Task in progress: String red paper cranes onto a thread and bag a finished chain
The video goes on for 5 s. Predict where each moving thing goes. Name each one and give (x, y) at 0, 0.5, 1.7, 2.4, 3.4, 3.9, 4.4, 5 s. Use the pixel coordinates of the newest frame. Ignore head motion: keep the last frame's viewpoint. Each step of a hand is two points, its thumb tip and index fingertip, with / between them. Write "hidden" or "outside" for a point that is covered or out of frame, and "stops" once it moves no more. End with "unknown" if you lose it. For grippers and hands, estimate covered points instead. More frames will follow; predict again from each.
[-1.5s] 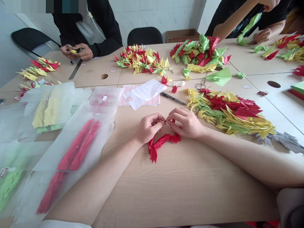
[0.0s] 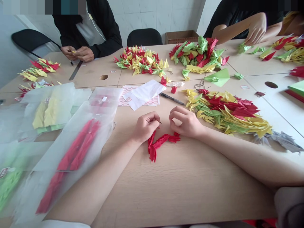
string of red paper cranes: (160, 141) (161, 140) (168, 132) (182, 134) (179, 134) stops
left hand: (159, 123)/(160, 124) (163, 119)/(162, 121) (161, 116)/(160, 111) (153, 109)/(151, 107) (164, 120)/(164, 122) (163, 119)/(166, 121) (162, 119)/(163, 128) (160, 118)/(160, 121)
right hand: (172, 121)/(170, 123) (169, 121)/(166, 119) (165, 124)/(162, 113) (166, 123)/(162, 120) (166, 121)/(166, 122) (169, 119)/(164, 117) (167, 125)/(164, 120) (166, 128)/(160, 115)

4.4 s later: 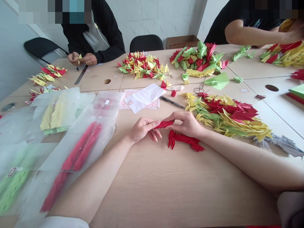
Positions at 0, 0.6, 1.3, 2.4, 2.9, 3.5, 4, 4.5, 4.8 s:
string of red paper cranes: (177, 136) (179, 137) (176, 140) (175, 134) (165, 124) (168, 124) (163, 125) (168, 120) (169, 119)
left hand: (161, 122)/(163, 131) (159, 121)/(159, 124) (152, 124)/(155, 125) (160, 127)/(157, 128) (164, 130)/(161, 128) (160, 120)/(158, 128) (161, 122)/(161, 122) (158, 121)/(160, 120) (155, 124)/(159, 126)
right hand: (166, 128)/(163, 123) (165, 131)/(159, 118) (171, 133)/(170, 132) (167, 124)/(169, 123) (170, 123)/(170, 121) (167, 123)/(167, 117) (166, 128)/(165, 129) (167, 124)/(171, 121) (167, 123)/(165, 117)

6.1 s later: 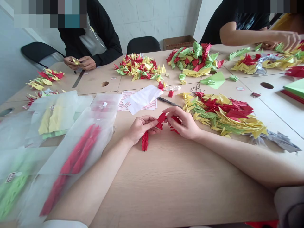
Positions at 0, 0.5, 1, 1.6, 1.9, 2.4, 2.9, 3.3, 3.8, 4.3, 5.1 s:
left hand: (159, 122)/(159, 122) (153, 116)/(154, 116) (157, 121)/(156, 120) (158, 120)/(155, 119) (161, 124)/(158, 122) (161, 126)/(161, 124) (161, 125)/(161, 124) (162, 125)/(161, 124) (160, 124)/(162, 123) (159, 124)/(160, 125) (158, 122)/(160, 122)
right hand: (170, 119)/(164, 114) (176, 112)/(172, 113) (168, 120)/(164, 121) (171, 120)/(169, 119) (167, 124)/(165, 124) (168, 126)/(165, 124) (166, 125)/(165, 125) (166, 120)/(164, 122) (163, 124)/(165, 123) (166, 121)/(165, 123) (165, 122)/(165, 122)

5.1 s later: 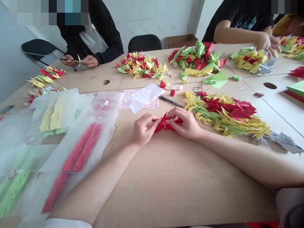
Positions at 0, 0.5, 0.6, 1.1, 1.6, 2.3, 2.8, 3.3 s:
left hand: (160, 121)/(162, 122) (164, 126)/(163, 120) (164, 126)/(163, 121) (163, 125)/(161, 122) (166, 126)/(166, 127) (165, 126)/(166, 126) (164, 126)/(165, 127) (163, 126)/(163, 128)

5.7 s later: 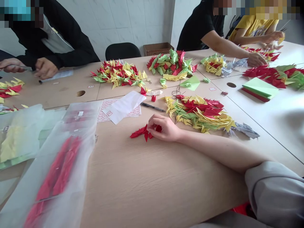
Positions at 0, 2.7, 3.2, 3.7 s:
string of red paper cranes: (145, 132) (145, 131) (145, 132) (154, 131)
right hand: (150, 130)/(149, 131) (150, 130)/(149, 130) (150, 130)/(150, 129) (153, 121)/(154, 123)

